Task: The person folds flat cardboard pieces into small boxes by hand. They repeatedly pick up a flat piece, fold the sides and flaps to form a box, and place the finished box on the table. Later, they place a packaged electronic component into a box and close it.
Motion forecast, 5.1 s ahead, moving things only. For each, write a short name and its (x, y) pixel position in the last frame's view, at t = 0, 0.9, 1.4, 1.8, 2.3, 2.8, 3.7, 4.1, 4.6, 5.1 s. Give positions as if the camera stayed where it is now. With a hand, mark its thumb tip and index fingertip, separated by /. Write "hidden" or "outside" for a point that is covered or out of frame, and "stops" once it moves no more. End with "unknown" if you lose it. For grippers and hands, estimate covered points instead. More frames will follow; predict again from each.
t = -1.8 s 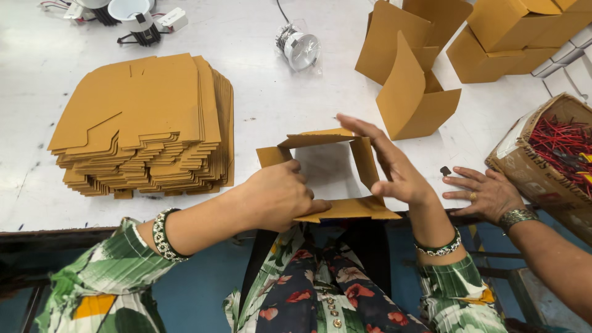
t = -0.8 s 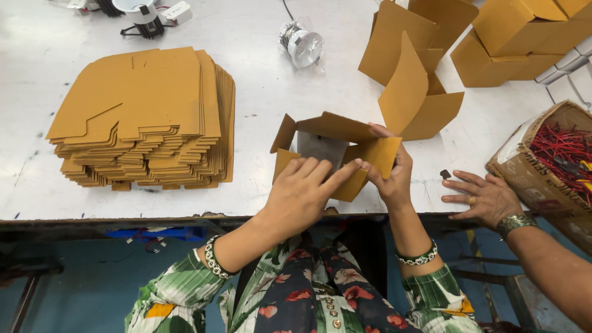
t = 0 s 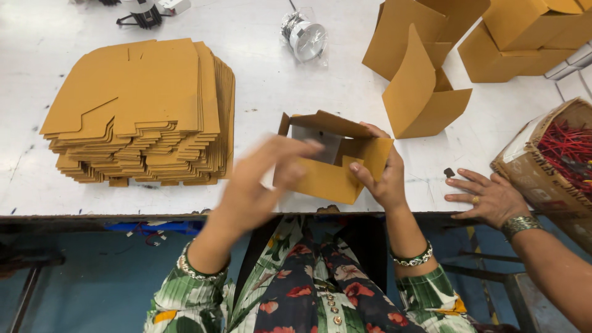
brown cardboard box: (335, 159) (327, 169) (322, 164) (322, 164) (321, 166) (319, 162) (319, 161) (322, 168) (381, 160) (422, 132)
left hand: (296, 173)/(303, 151) (310, 160)/(301, 133) (309, 165)/(303, 138) (312, 166)/(308, 137) (300, 172)/(313, 170) (311, 164)/(309, 142) (312, 164)/(308, 138) (282, 195)/(277, 166) (281, 184)/(265, 154) (287, 184)/(274, 162)
right hand: (352, 163)/(367, 127) (372, 160)/(358, 126) (338, 178)/(344, 143) (337, 164)/(354, 138) (339, 204)/(343, 142) (326, 167)/(341, 138) (330, 172)/(341, 138) (371, 166)/(345, 160) (371, 188)/(394, 161) (408, 147)/(448, 120)

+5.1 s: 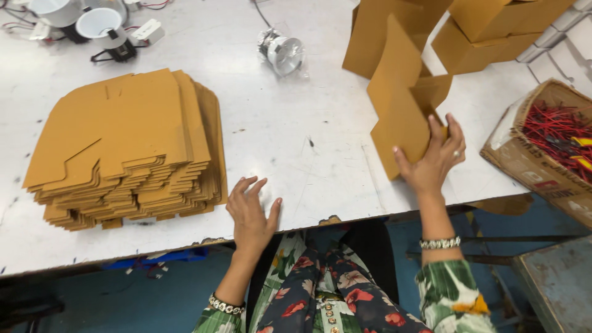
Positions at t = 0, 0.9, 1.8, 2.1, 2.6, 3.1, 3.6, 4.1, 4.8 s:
brown cardboard box: (407, 134) (419, 122) stops
brown cardboard box: (106, 128) (106, 128) (106, 126) (98, 125) (109, 122) (265, 132) (355, 187) (318, 190) (315, 177)
left hand: (279, 201)/(263, 181) (282, 205)/(281, 179) (68, 144)/(19, 153) (68, 143)/(21, 154) (66, 132)/(77, 142) (202, 153)/(217, 123) (319, 179)/(336, 172) (276, 203)/(275, 183) (286, 143)/(276, 144)
right hand: (395, 149)/(431, 119) (285, 216)/(267, 191) (304, 201)/(303, 186) (303, 202)/(300, 188) (298, 204)/(295, 193) (335, 189)/(342, 171) (343, 206)/(359, 149) (317, 236)/(317, 195) (309, 237)/(307, 207)

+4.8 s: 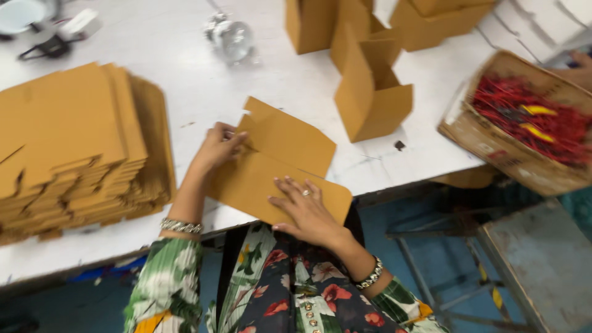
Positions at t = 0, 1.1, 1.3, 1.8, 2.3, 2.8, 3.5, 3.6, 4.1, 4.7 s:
brown cardboard box: (276, 166) (263, 170) (263, 157) (259, 168) (263, 151) (257, 186) (262, 205) (260, 207) (261, 208) (270, 220)
left hand: (244, 133)/(235, 134) (249, 196)/(246, 178) (259, 198)/(265, 187) (258, 199)/(262, 187) (175, 223)/(145, 182) (266, 227)/(260, 154) (274, 233)/(252, 192) (272, 248)/(244, 201) (186, 203)/(202, 151) (265, 213)/(248, 168)
right hand: (274, 229)/(270, 198) (273, 183)/(266, 140) (265, 180)/(259, 132) (275, 212)/(247, 162) (296, 197)/(323, 100) (288, 223)/(306, 132) (287, 228)/(302, 146) (285, 229)/(290, 149) (288, 223)/(300, 177) (327, 213)/(302, 207)

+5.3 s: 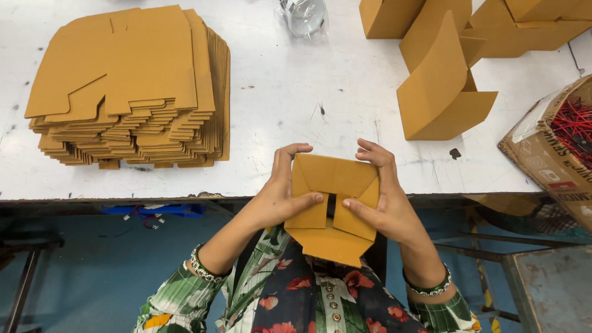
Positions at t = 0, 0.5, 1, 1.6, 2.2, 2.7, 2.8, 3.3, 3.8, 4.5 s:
brown cardboard box: (333, 203) (332, 189) (330, 181) (329, 180) (321, 178) (324, 176) (329, 177) (328, 177) (330, 176) (336, 137)
left hand: (321, 196)/(307, 147) (318, 212)/(299, 144) (320, 179)/(304, 143) (335, 209)/(331, 169) (329, 210)/(331, 168) (334, 208)/(333, 170) (320, 206)/(321, 163) (314, 206)/(312, 171) (314, 195)/(290, 136) (301, 211)/(280, 144)
right hand: (346, 201)/(357, 155) (353, 193)/(359, 160) (356, 175)/(350, 158) (360, 167)/(353, 156) (354, 167)/(346, 157) (356, 165)/(351, 154) (357, 171)/(354, 155) (328, 209)/(343, 185) (340, 214)/(382, 148) (366, 166)/(328, 161)

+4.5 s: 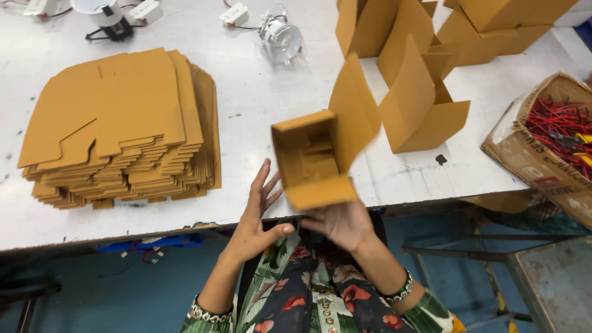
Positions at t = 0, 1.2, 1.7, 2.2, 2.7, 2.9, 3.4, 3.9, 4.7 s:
brown cardboard box: (324, 153) (374, 81) (374, 81) (374, 81) (374, 81) (380, 81) (351, 97) (315, 122) (276, 127)
left hand: (292, 228)/(267, 166) (143, 167)/(127, 154) (127, 153)/(99, 115) (183, 141)/(186, 159) (323, 98)/(317, 85) (347, 69)/(336, 46) (314, 98)/(308, 81) (304, 153)/(256, 110) (259, 180)/(225, 119)
right hand: (353, 178)/(317, 177) (300, 186)/(301, 164) (302, 187)/(298, 178) (308, 182)/(305, 176) (313, 178)/(309, 175) (320, 174)/(315, 173) (321, 173)/(317, 172) (342, 168)/(352, 158) (317, 177)/(318, 166)

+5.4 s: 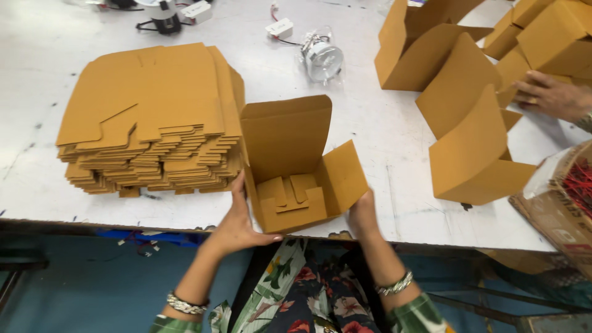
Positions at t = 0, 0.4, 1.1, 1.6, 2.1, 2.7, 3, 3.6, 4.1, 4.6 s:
brown cardboard box: (296, 176) (295, 167) (293, 161) (297, 164) (303, 165) (301, 159) (308, 152) stops
plastic-wrapped LED downlight: (321, 58) (321, 58) (340, 114) (347, 109) (354, 105) (408, 120) (343, 157) (323, 165) (324, 171) (315, 171)
left hand: (279, 240)/(241, 168) (284, 229)/(241, 164) (285, 226)/(245, 164) (287, 227)/(249, 166) (290, 226)/(252, 168) (310, 215)/(263, 171) (326, 213)/(279, 171) stops
right hand: (355, 181)/(343, 175) (323, 89)/(337, 59) (342, 98)/(355, 102) (318, 126)/(339, 100) (344, 93)/(364, 71) (454, 115)/(453, 93) (346, 151)/(380, 125) (329, 143)/(337, 126) (348, 173)/(330, 145) (343, 181)/(321, 152)

